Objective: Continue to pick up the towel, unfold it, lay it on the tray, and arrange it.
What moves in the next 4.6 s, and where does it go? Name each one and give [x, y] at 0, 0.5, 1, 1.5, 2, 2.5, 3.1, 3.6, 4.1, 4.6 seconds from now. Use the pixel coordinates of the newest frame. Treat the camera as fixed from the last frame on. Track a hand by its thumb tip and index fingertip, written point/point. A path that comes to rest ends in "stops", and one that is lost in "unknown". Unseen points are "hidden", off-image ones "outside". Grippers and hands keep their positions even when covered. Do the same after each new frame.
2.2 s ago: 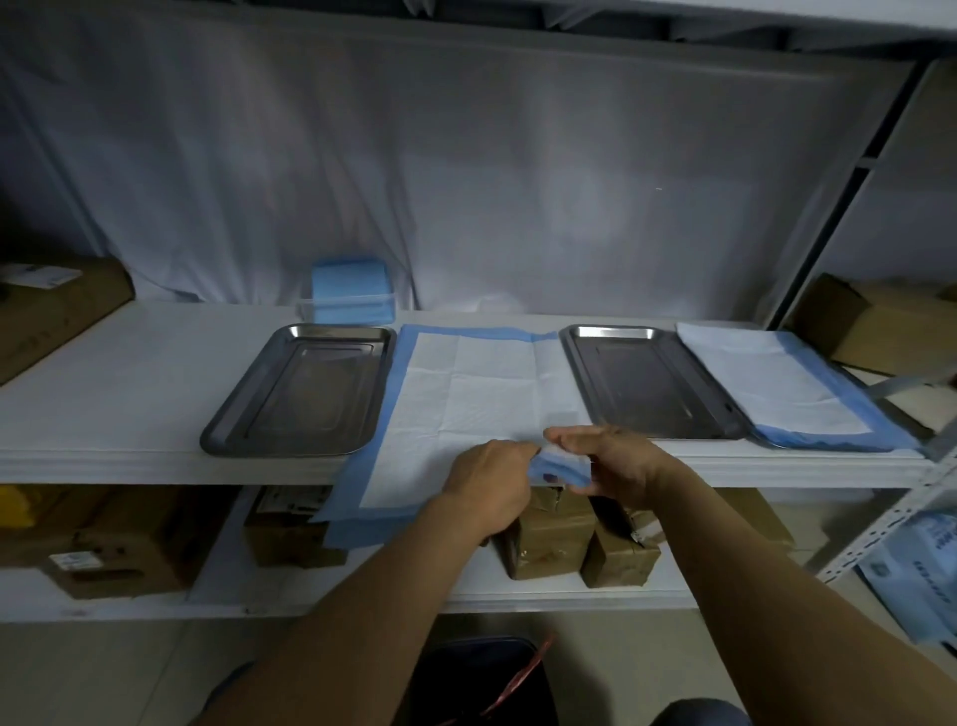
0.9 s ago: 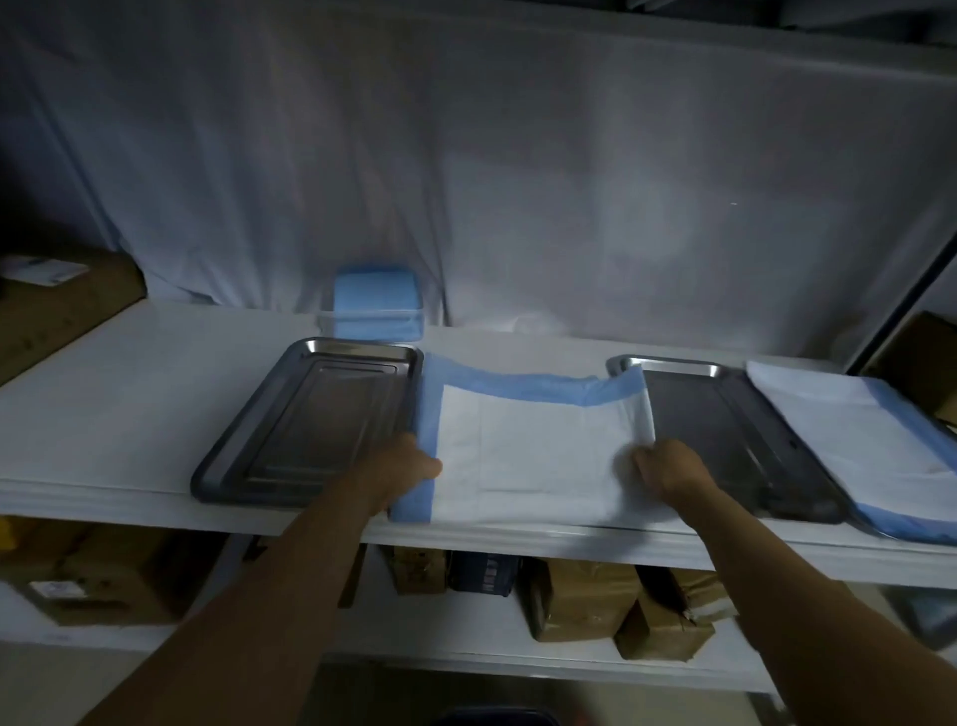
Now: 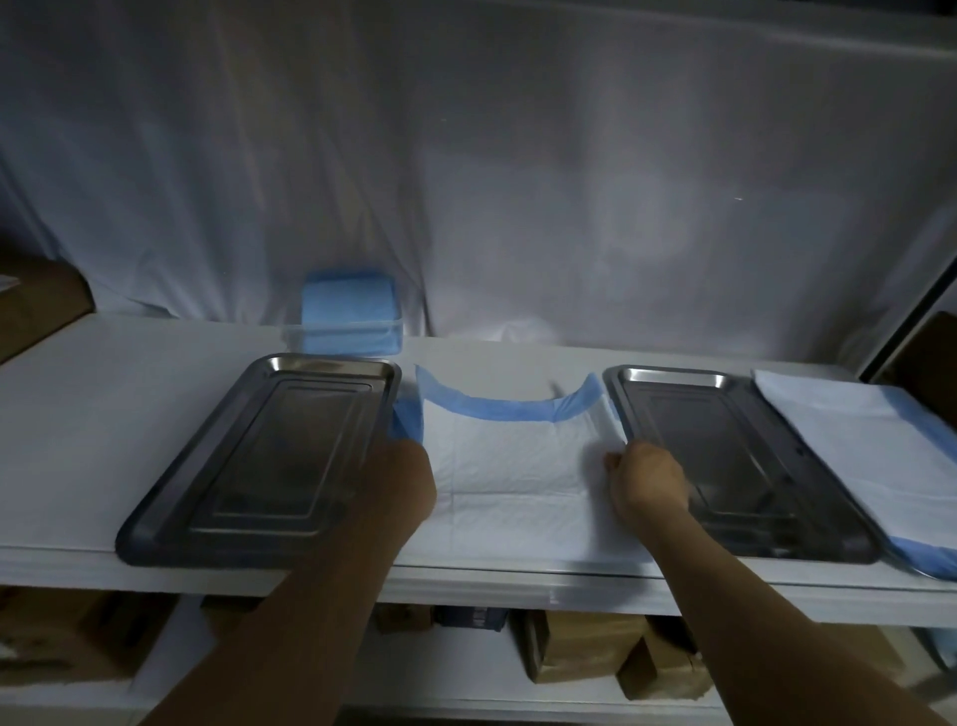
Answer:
white and blue towel pad: [516, 476] [516, 478] [518, 470] [512, 484] [501, 506] [539, 460] [556, 544] [697, 471] [742, 470] [722, 460]
right hand: [617, 446]/[630, 456] [613, 463]/[621, 459] [487, 485]/[484, 449] [545, 595]/[572, 492] [610, 518]/[595, 500] [640, 451]/[666, 434] [615, 544]/[634, 504] [777, 470]/[791, 425] [810, 466]/[833, 421] [789, 458]/[808, 422]

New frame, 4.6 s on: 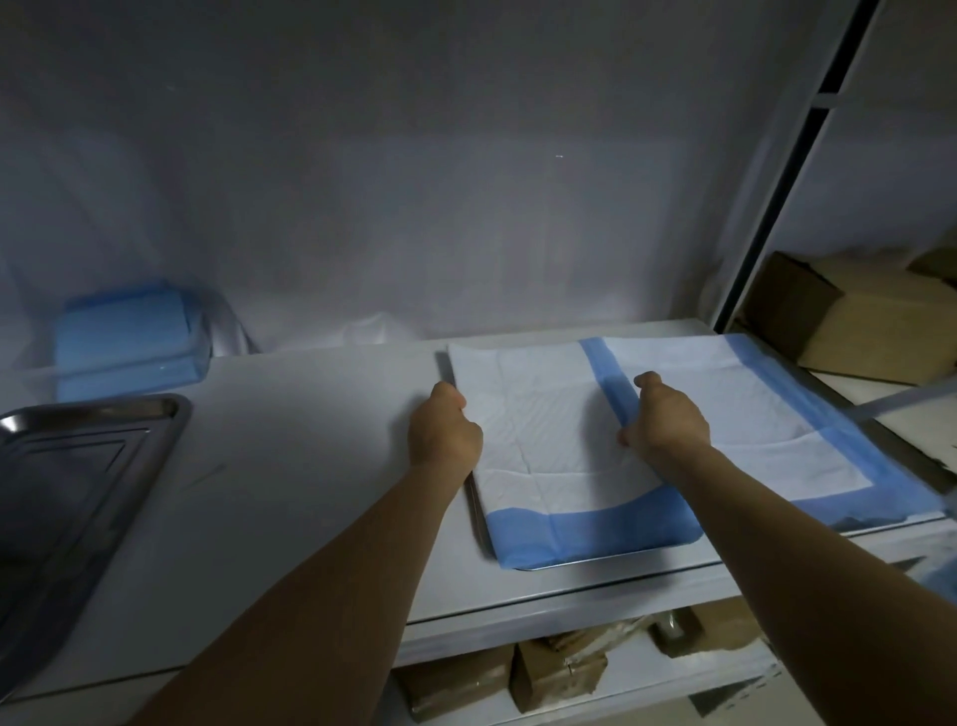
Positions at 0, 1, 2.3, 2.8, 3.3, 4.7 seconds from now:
white and blue towel pad: [559, 446] [541, 455] [546, 456] [534, 447] [552, 442] [545, 445]
left hand: [453, 425]/[456, 402] [511, 424]/[500, 383] [503, 411]/[487, 376] [542, 476]/[503, 417] [525, 534]/[506, 457] [498, 512]/[467, 458]
right hand: [626, 431]/[644, 388] [473, 379]/[466, 371] [536, 428]/[539, 400] [542, 435]/[547, 400] [492, 469]/[488, 444] [566, 499]/[583, 496]

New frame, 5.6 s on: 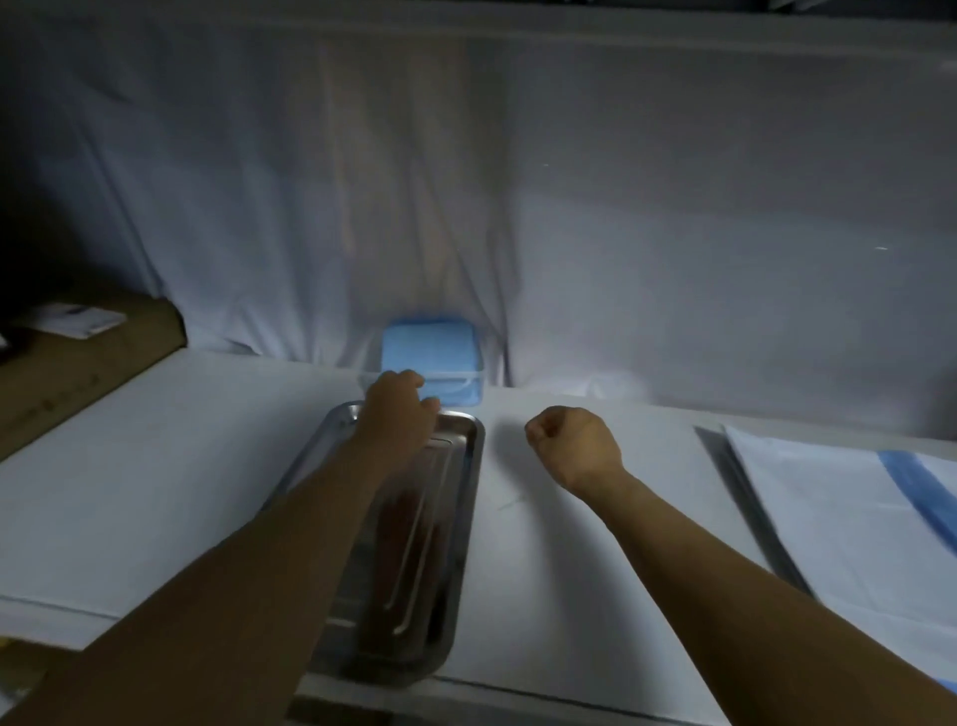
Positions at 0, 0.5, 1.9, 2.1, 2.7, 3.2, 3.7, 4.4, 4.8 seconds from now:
white and blue towel pad: [434, 359] [434, 361] [491, 365] [512, 372] [632, 437] [676, 536] [714, 540] [734, 664] [678, 629]
left hand: [430, 398]/[418, 385] [398, 349]/[385, 347] [427, 377]/[394, 331] [461, 383]/[442, 384] [533, 322]/[486, 338] [605, 430]/[609, 394] [826, 389]/[858, 355] [539, 512]/[518, 518] [497, 415]/[476, 412]
right hand: [536, 422]/[532, 436] [513, 384]/[516, 369] [551, 399]/[547, 386] [605, 408]/[604, 392] [802, 329]/[856, 351] [806, 472]/[811, 418] [895, 328]/[872, 261] [852, 482]/[849, 442] [877, 432]/[903, 411]

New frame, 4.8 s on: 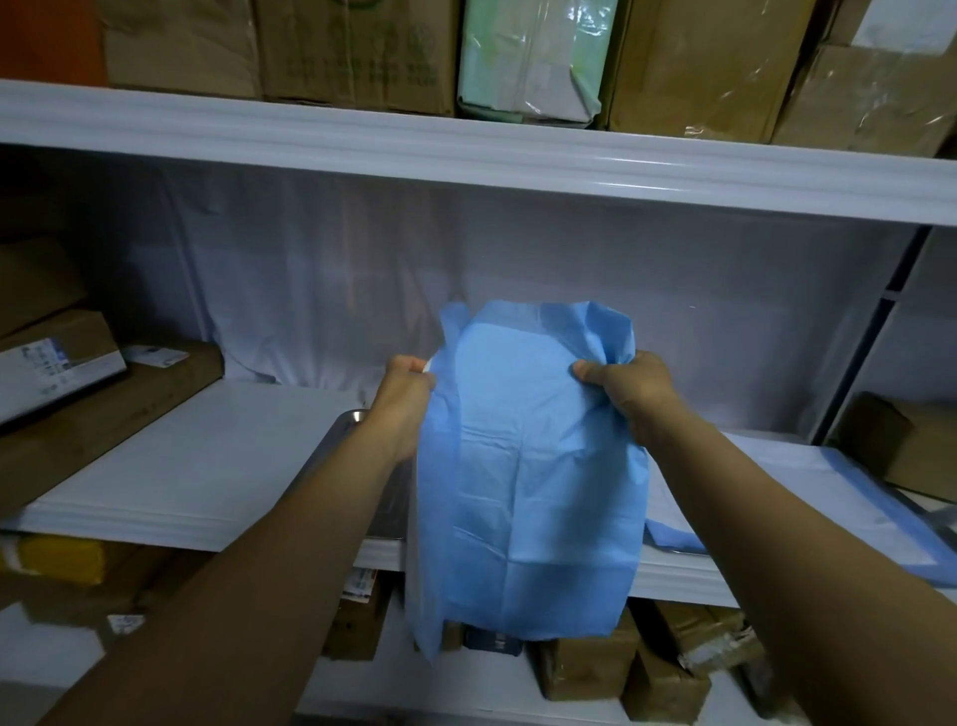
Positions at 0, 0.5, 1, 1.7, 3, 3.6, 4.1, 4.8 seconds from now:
white and blue towel pad: [526, 467] [534, 502] [522, 461] [533, 507] [471, 505] [461, 483] [465, 482] [511, 494]
left hand: [445, 368]/[437, 370] [399, 394]/[404, 398] [406, 371]/[403, 378] [498, 439]/[487, 420] [444, 486]/[424, 468] [524, 509]/[504, 508] [453, 482]/[448, 491] [500, 480]/[486, 501]
right hand: [567, 364]/[586, 361] [621, 399]/[624, 395] [643, 364]/[640, 372] [561, 409]/[569, 404] [551, 490]/[544, 486] [499, 472]/[493, 477] [480, 496]/[477, 519] [602, 441]/[593, 437]

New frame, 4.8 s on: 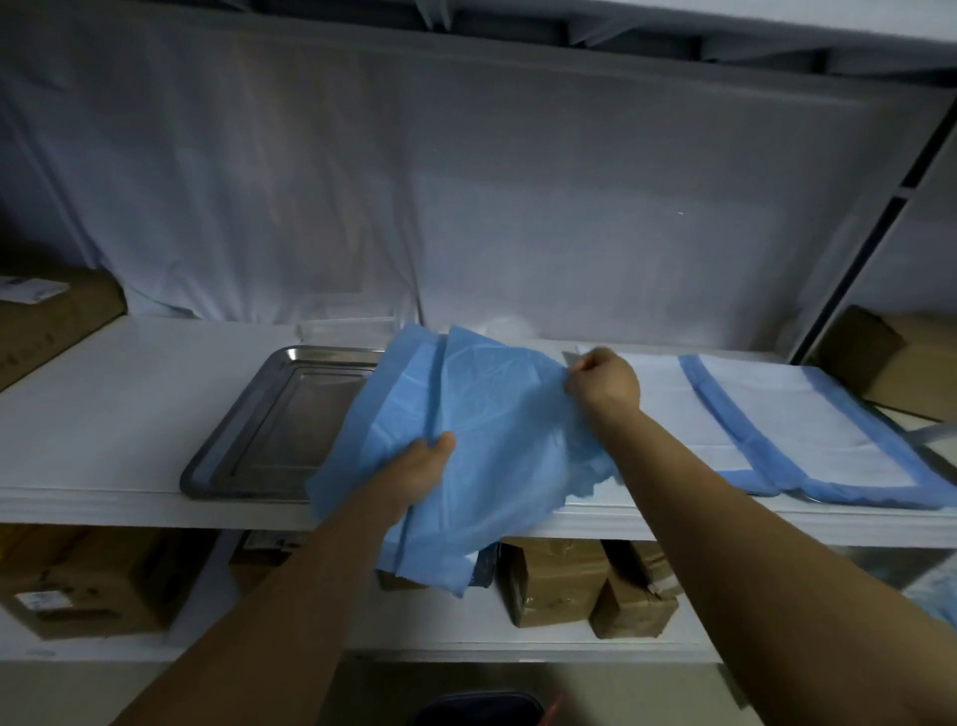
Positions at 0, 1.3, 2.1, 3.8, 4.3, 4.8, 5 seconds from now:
white and blue towel pad: [471, 442] [507, 460] [467, 471] [492, 474] stops
left hand: [457, 427]/[443, 448] [571, 444]/[570, 464] [438, 408]/[430, 432] [401, 459]/[390, 460] [400, 455]/[401, 456] [400, 451]/[396, 440] [459, 443]/[460, 423]
right hand: [578, 377]/[567, 372] [659, 380]/[652, 329] [546, 440]/[553, 444] [584, 484]/[580, 460] unknown

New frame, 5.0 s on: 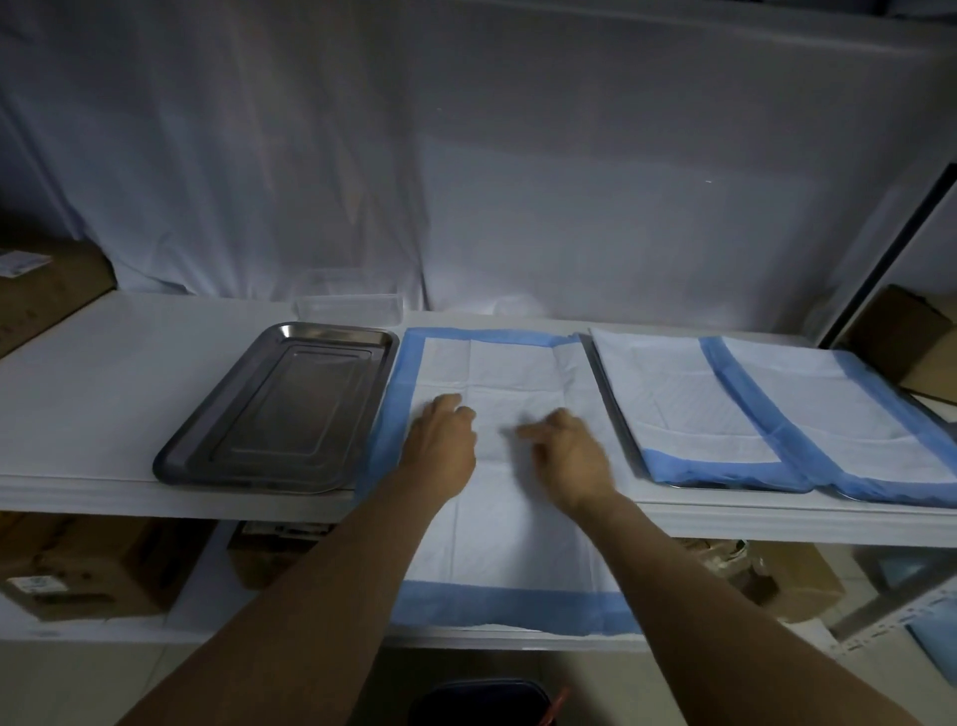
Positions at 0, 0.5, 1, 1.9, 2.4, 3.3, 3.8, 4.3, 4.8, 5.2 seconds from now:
white and blue towel pad: [498, 467] [502, 464] [505, 468] [503, 470] [495, 483] [511, 412] [500, 428] [502, 422] [498, 424] [485, 423]
left hand: [465, 431]/[466, 409] [490, 417]/[469, 405] [498, 423]/[468, 390] [415, 480]/[401, 476] [377, 518]/[356, 517] [385, 411]/[386, 410] [401, 409]/[390, 401] unknown
right hand: [534, 439]/[517, 420] [505, 412]/[507, 389] [522, 365]/[540, 352] [623, 485]/[622, 490] [627, 533]/[602, 519] [636, 420]/[638, 446] [607, 416]/[606, 430] [597, 402]/[603, 408] [589, 401]/[597, 400] [587, 400]/[594, 389]

